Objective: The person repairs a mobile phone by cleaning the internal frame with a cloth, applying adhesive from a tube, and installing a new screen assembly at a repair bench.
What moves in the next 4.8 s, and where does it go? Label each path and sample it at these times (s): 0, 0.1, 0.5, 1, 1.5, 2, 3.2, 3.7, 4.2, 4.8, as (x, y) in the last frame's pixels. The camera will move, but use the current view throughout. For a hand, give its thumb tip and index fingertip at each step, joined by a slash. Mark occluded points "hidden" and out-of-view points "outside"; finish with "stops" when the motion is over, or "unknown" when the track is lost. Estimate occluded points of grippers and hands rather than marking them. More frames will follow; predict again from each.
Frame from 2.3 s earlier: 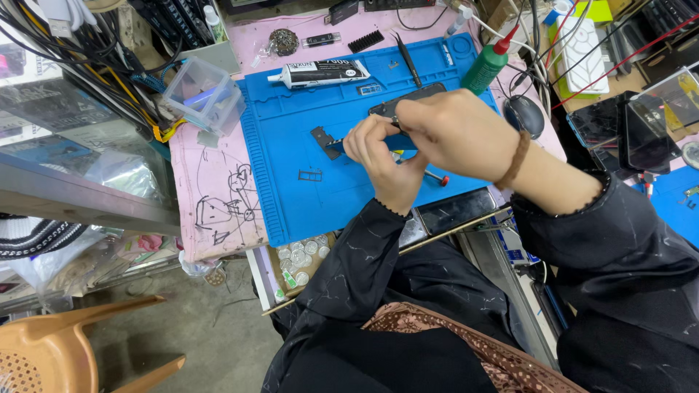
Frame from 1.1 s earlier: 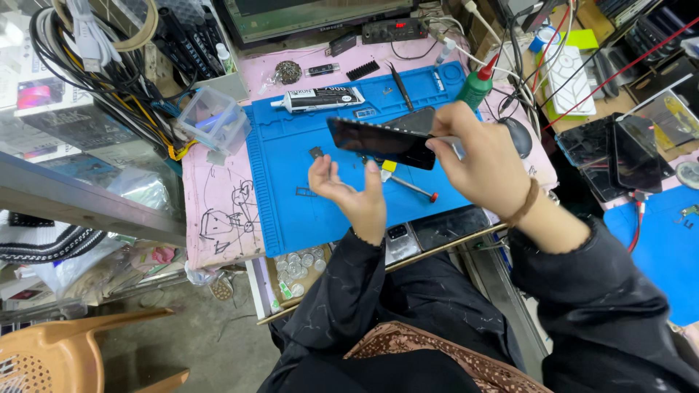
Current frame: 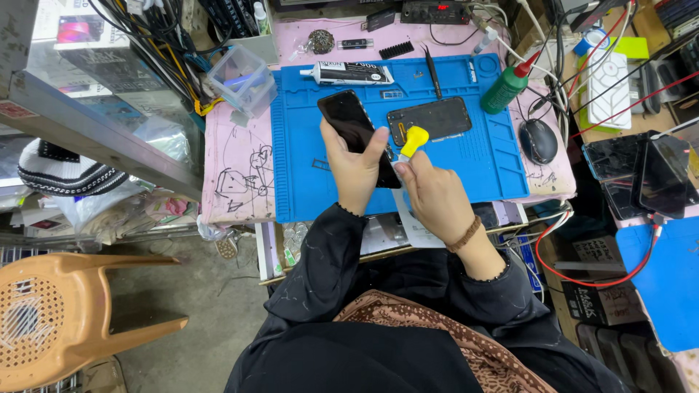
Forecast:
phone body frame: (359, 138) (361, 138) (359, 137) (358, 134) (370, 146) (367, 147) (369, 143) (364, 142) (368, 146) (339, 136)
phone screen panel with white backing: (356, 135) (358, 135) (356, 134) (354, 129) (363, 145) (361, 145) (363, 140) (360, 141) (364, 145) (340, 142)
white printed plastic card: (416, 213) (415, 213) (407, 207) (407, 192) (425, 184) (421, 178) (426, 166) (408, 177) (417, 155) (433, 122)
left hand: (385, 131)/(344, 104) (383, 132)/(342, 103) (376, 131)/(343, 104) (371, 124)/(340, 89) (385, 185)/(343, 101) (379, 184)/(342, 100) (377, 176)/(352, 103) (378, 165)/(336, 107) (385, 170)/(344, 108) (352, 151)/(326, 119)
right hand: (399, 167)/(413, 174) (395, 166)/(409, 172) (385, 152)/(401, 162) (373, 130)/(390, 142) (379, 148)/(393, 146) (372, 151)/(391, 142) (375, 154)/(389, 141) (383, 141)/(395, 143) (387, 121)/(391, 119) (440, 93)/(450, 73)

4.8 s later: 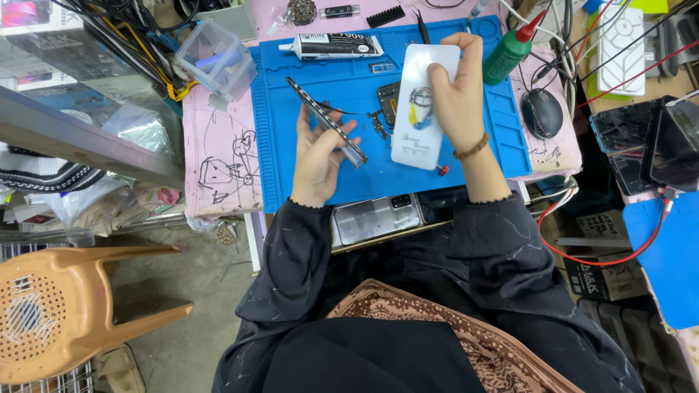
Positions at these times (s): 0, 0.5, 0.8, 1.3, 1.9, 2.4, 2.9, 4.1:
phone body frame: (325, 119) (326, 120) (339, 105) (370, 90) (355, 95) (355, 91) (352, 94) (360, 79)
phone screen panel with white backing: (327, 126) (328, 128) (334, 135) (357, 154) (362, 150) (359, 154) (357, 153) (361, 148)
white printed plastic card: (424, 106) (399, 128) stops
silver reflective sheet: hidden hidden hidden (372, 93) hidden hidden hidden (360, 76)
left hand: (340, 136)/(311, 101) (341, 132)/(330, 106) (345, 152)/(340, 110) (347, 159)/(341, 119) (357, 147)/(340, 105) (357, 131)/(336, 110) (352, 131)/(343, 128) (348, 76)/(343, 70)
right hand: (434, 66)/(445, 41) (364, 146)/(355, 125) (382, 118)/(373, 103) (387, 51)/(385, 50) (344, 86)/(346, 85) (350, 52)/(340, 76) (348, 52)/(339, 82) (380, 78)/(375, 58)

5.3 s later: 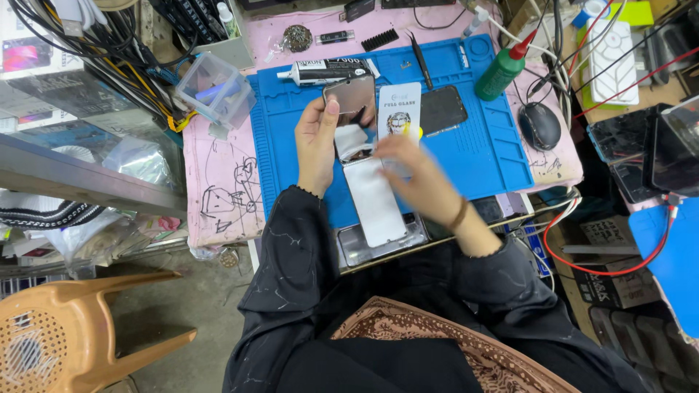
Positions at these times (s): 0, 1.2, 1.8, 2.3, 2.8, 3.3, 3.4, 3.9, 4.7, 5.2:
phone body frame: (352, 114) (360, 125) (362, 127) (366, 123) (367, 125) (368, 123) stops
white printed plastic card: (400, 122) (436, 120) (407, 137) (404, 134) (409, 133) (400, 134) (399, 133) (410, 133) stops
silver reflective sheet: (352, 105) (360, 115) (364, 119) (366, 116) stops
left hand: (332, 106)/(340, 102) (343, 117)/(347, 105) (361, 126)/(357, 115) (363, 128)/(360, 116) (364, 129)/(359, 116) (366, 132)/(362, 127) stops
right hand: (382, 172)/(380, 160) (427, 118)/(451, 65) (393, 124)/(399, 123) (392, 122)/(395, 122) (396, 124)/(400, 123) (391, 121)/(394, 116) (387, 123)/(390, 114) (400, 122)/(401, 117) stops

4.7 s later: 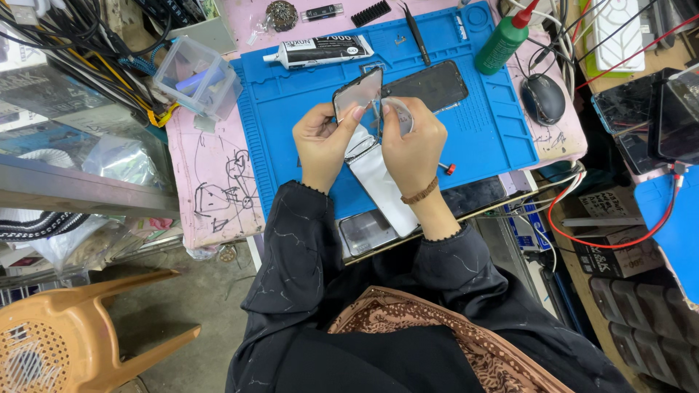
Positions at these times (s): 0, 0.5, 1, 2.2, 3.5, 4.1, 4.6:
phone body frame: (359, 106) (360, 104) (360, 105) (346, 116) (344, 113) (351, 135) (350, 134)
white printed plastic card: (399, 117) (398, 115) (406, 112) (365, 133) (416, 58) (430, 39) (407, 17)
left hand: (357, 113)/(351, 107) (358, 112)/(353, 109) (357, 111)/(352, 104) (352, 120)/(351, 105) (356, 119)/(347, 121) (356, 123)/(356, 108) (352, 123)/(352, 107)
right hand: (389, 105)/(389, 101) (389, 105)/(390, 100) (388, 108)/(384, 101) (353, 116)/(354, 99) (362, 109)/(353, 98) (354, 107)/(343, 99) (356, 104)/(338, 109)

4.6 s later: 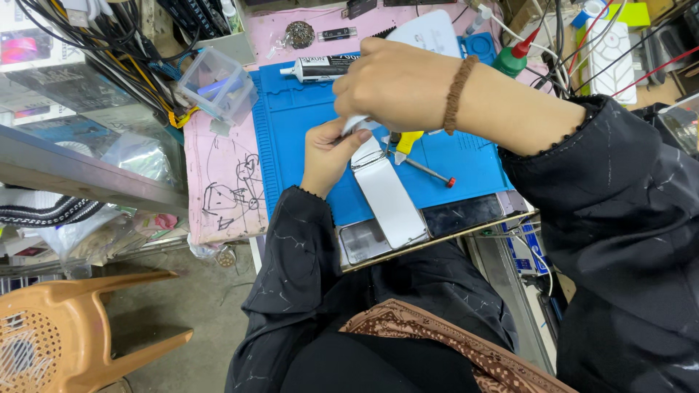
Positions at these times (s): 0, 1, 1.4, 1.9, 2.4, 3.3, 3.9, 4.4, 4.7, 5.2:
phone body frame: (364, 146) hidden hidden hidden hidden (365, 121) (365, 130) (357, 127) stops
white printed plastic card: (424, 44) (417, 51) (423, 68) (435, 88) (449, 108) (455, 165) (477, 244) (491, 188) (515, 159) (520, 138)
silver reflective sheet: hidden hidden hidden hidden hidden (389, 155) (404, 204) (439, 168) (457, 143) (466, 117)
left hand: (366, 136)/(366, 122) (362, 132)/(362, 122) (361, 134)/(359, 125) (334, 110)/(360, 97) (353, 112)/(390, 109) (377, 120)/(383, 96) (375, 116)/(378, 90) (370, 134)/(363, 111) (361, 142)/(357, 132) (354, 144)/(350, 132)
right hand: (373, 117)/(357, 120) (357, 126)/(341, 132) (361, 130)/(356, 121) (369, 131)/(367, 122) (388, 147)/(386, 141) (405, 196)/(399, 187) (440, 265)/(429, 255) (483, 185)/(483, 172) (503, 147)/(507, 142) (511, 124)/(519, 117)

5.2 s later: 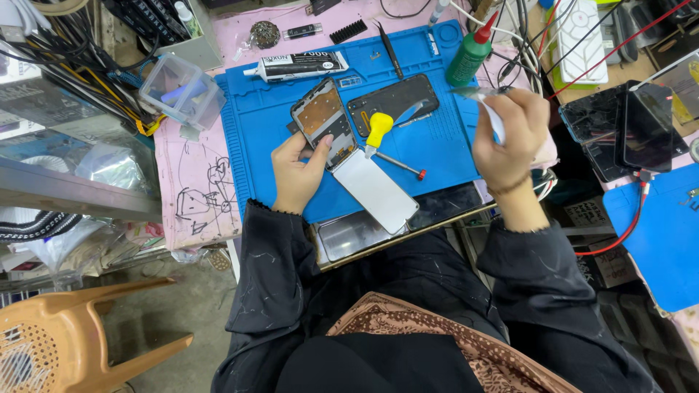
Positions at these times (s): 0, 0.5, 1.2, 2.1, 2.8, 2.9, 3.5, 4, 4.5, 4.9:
phone body frame: (324, 121) (298, 119) (293, 126) (299, 134) (234, 125) (235, 124) (270, 121) (275, 118) (279, 119) (279, 113)
phone screen panel with white backing: (375, 191) (371, 176) (371, 169) (377, 173) (401, 181) (422, 181) (449, 74) (365, 37) (350, 35) (337, 37)
white printed plastic card: (494, 119) (418, 112) (409, 116) stops
silver reflective sheet: (439, 102) (379, 69) (366, 73) stops
left hand: (328, 139)/(323, 127) (305, 136)/(300, 124) (305, 142)/(297, 129) (319, 142)/(310, 130) (264, 128)/(254, 119) (268, 128)/(258, 119) (286, 134)/(280, 122) (292, 132)/(285, 120) (295, 133)/(288, 121) (294, 125)/(288, 118)
right hand: (484, 106)/(489, 98) (405, 150)/(405, 117) (340, 153)/(340, 112) (355, 150)/(344, 130) (384, 160)/(372, 141) (412, 159)/(401, 141) (483, 58)/(497, 41) (392, 46)/(407, 14) (385, 51)/(390, 1) (372, 110)/(362, 67)

